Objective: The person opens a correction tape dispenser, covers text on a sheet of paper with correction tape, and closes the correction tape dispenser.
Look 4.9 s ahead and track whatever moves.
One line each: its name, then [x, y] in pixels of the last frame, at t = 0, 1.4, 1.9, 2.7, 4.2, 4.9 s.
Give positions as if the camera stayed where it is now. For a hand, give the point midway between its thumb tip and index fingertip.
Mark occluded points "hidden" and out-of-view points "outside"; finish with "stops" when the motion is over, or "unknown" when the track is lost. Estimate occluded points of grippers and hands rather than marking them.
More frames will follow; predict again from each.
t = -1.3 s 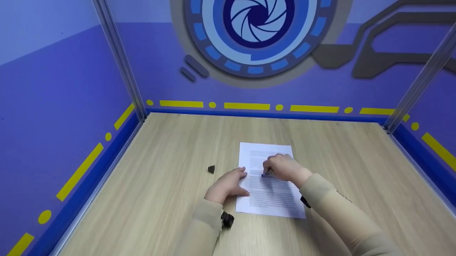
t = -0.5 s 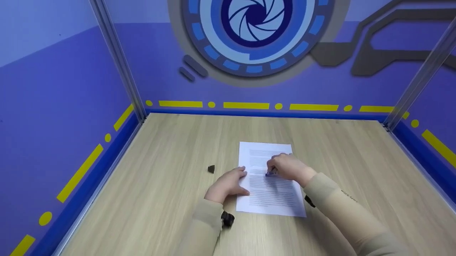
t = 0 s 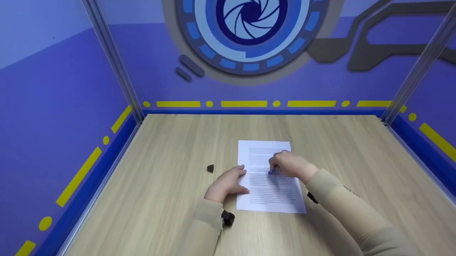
blue correction tape dispenser: [274, 169] [281, 169] [283, 170] [285, 170] [292, 170] [294, 170]
right hand: [277, 171] [283, 171] [285, 171] [288, 172] [295, 171] [297, 172]

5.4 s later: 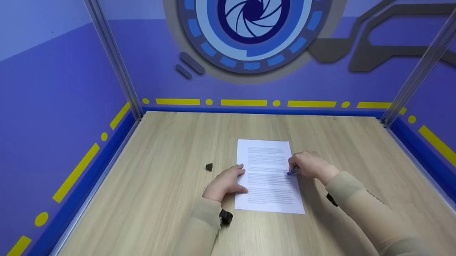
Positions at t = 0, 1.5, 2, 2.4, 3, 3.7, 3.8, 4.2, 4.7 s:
blue correction tape dispenser: [294, 170] [291, 163] [272, 167] [261, 172] [256, 174] stops
right hand: [297, 172] [293, 167] [273, 170] [263, 173] [256, 176] stops

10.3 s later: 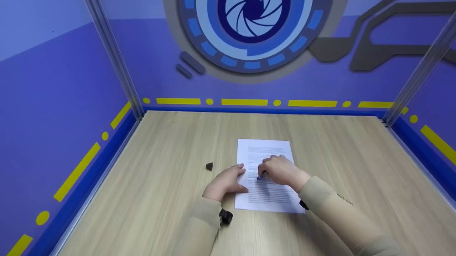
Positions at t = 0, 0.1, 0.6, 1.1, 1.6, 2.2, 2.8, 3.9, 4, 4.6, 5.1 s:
blue correction tape dispenser: [264, 174] [264, 174] [266, 174] [268, 175] [270, 175] [272, 175] [275, 175] [280, 176] [280, 176] [283, 176] [285, 176]
right hand: [265, 177] [266, 177] [267, 177] [269, 177] [270, 177] [274, 178] [276, 178] [282, 178] [282, 178] [285, 178] [287, 178]

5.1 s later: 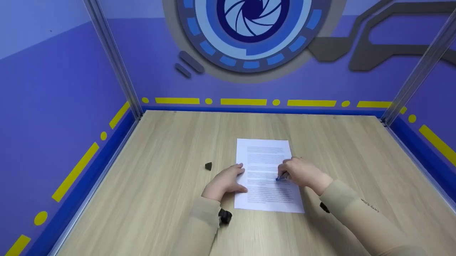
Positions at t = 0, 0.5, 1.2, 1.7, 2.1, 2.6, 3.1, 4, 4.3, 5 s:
blue correction tape dispenser: [284, 176] [287, 176] [291, 176] [293, 176] [295, 177] [296, 176] [297, 177] [289, 168] [269, 172] [259, 175]
right hand: [286, 178] [288, 178] [292, 178] [294, 178] [296, 178] [298, 178] [300, 178] [289, 171] [269, 174] [260, 178]

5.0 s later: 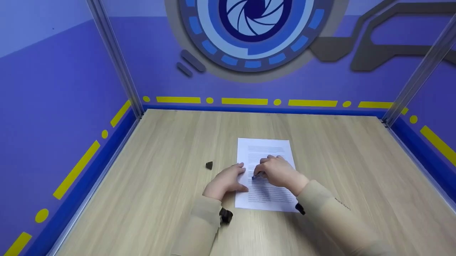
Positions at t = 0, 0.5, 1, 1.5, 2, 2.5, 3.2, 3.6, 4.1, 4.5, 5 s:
blue correction tape dispenser: [260, 174] [259, 175] [261, 174] [264, 175] [266, 175] [268, 175] [273, 174] [275, 175] [280, 168] [282, 168] [281, 177]
right hand: [261, 177] [261, 177] [263, 177] [265, 177] [267, 177] [269, 177] [274, 177] [276, 178] [280, 171] [282, 169] [278, 172]

